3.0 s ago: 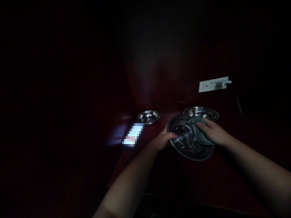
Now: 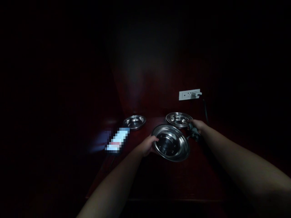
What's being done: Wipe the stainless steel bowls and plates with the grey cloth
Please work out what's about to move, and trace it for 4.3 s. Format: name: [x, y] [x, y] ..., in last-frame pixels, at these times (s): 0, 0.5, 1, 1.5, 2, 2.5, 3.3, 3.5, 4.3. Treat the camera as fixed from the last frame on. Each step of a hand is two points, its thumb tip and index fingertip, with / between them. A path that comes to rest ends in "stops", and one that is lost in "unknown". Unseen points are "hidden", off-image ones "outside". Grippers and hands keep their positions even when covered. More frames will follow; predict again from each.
stainless steel bowl: [170, 143] [168, 130] [166, 137] [161, 125] [162, 129] [165, 140] stops
grey cloth: [193, 130] [195, 129] [187, 141] [182, 142] [184, 138] [186, 128] [180, 125] [179, 126] [176, 122]
left hand: [158, 140]/[161, 135] [158, 134]/[157, 127] [160, 137]/[167, 140] [155, 127]/[168, 131] [145, 123]/[150, 122] [150, 127]/[155, 129] [152, 127]/[157, 129] [152, 127]/[157, 129] [151, 127]/[155, 130]
right hand: [187, 122]/[187, 123] [190, 113]/[191, 116] [175, 123]/[167, 114] [175, 121]/[173, 119] [183, 119]/[181, 122] [191, 118]/[193, 114] [180, 118]/[182, 118] [178, 119]/[179, 121] [179, 120]/[177, 121]

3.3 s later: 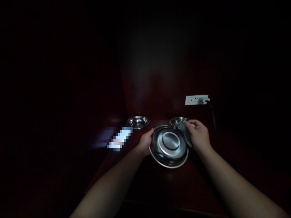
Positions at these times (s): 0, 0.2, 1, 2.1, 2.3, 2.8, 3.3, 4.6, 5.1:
stainless steel bowl: [169, 146] [168, 147] [169, 146] [169, 146] [169, 146] [169, 147] [164, 143] [166, 142] [166, 142]
left hand: [155, 129]/[160, 132] [155, 129]/[160, 132] [154, 129]/[158, 132] [155, 129]/[158, 132] [155, 129]/[158, 132] [154, 129]/[158, 132] [150, 127]/[155, 130] [152, 126]/[156, 129] [153, 126]/[156, 129]
right hand: [185, 123]/[187, 124] [182, 125]/[184, 127] [183, 125]/[181, 126] [186, 127]/[181, 124] [183, 128]/[179, 129] [187, 124]/[182, 123] [176, 132]/[176, 129] unknown

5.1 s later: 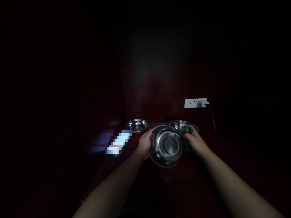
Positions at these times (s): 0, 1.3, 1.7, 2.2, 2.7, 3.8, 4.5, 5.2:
stainless steel bowl: [166, 146] [163, 140] [167, 142] [168, 142] [166, 142] [169, 139] [167, 140] [169, 143]
grey cloth: [186, 135] hidden [182, 129] [177, 132] [176, 136] [182, 134] [178, 139] [177, 140]

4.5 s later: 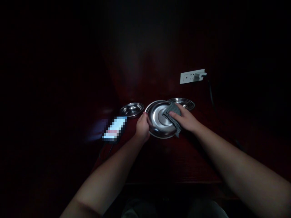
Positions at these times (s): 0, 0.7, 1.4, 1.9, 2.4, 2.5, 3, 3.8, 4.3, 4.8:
left hand: [145, 112]/[150, 112] [149, 112]/[154, 113] [146, 112]/[151, 113] [146, 112]/[150, 113] [146, 111]/[151, 112] [146, 111]/[151, 111] [146, 111]/[150, 112] [149, 111]/[154, 111] [162, 120]/[155, 110] [163, 119]/[156, 110]
right hand: [170, 113]/[169, 104] [169, 114]/[170, 106] [167, 113]/[171, 107] [169, 111]/[168, 107] [169, 112]/[169, 107] [169, 112]/[169, 106] [170, 112]/[168, 104] [170, 112]/[168, 104] [174, 108]/[176, 105] [173, 111]/[176, 106]

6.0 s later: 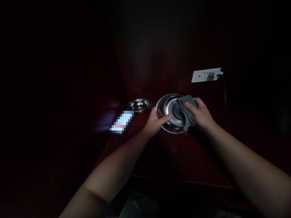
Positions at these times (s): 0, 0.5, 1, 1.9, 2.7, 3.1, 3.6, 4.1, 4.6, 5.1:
left hand: [172, 116]/[165, 107] [174, 116]/[168, 107] [172, 116]/[167, 106] [165, 112]/[166, 109] [172, 117]/[167, 108] [172, 117]/[167, 109] [171, 117]/[166, 108] [166, 115]/[165, 109] [171, 118]/[167, 108] [171, 117]/[165, 108]
right hand: [185, 104]/[187, 103] [187, 104]/[188, 102] [187, 104]/[188, 102] [190, 101]/[190, 101] [185, 105]/[187, 103] [190, 102]/[187, 104] [189, 103]/[187, 103] [187, 104]/[185, 103] [194, 99]/[192, 100] [192, 100]/[189, 100]

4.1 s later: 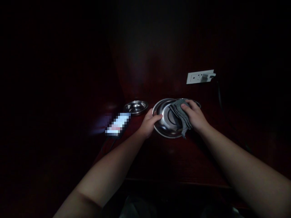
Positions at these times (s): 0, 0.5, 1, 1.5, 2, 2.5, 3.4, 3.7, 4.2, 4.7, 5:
stainless steel bowl: [170, 118] [171, 112] [170, 112] [170, 113] [170, 115] [170, 113] [170, 121] [170, 122] [169, 119] [170, 113] [169, 114]
left hand: [162, 116]/[161, 110] [167, 119]/[163, 109] [167, 117]/[161, 109] [166, 117]/[161, 109] [163, 115]/[160, 109] [167, 119]/[162, 108] [163, 114]/[163, 110] [164, 115]/[165, 111] [159, 112]/[159, 109] [165, 117]/[162, 111] [163, 116]/[161, 109]
right hand: [182, 105]/[180, 103] [189, 100]/[187, 101] [187, 101]/[184, 100] [185, 102]/[184, 101] [182, 104]/[182, 101] [184, 102]/[184, 101] [180, 107]/[179, 107] [178, 108]/[177, 107] [181, 106]/[180, 104] [186, 103]/[185, 100] [184, 104]/[182, 100]

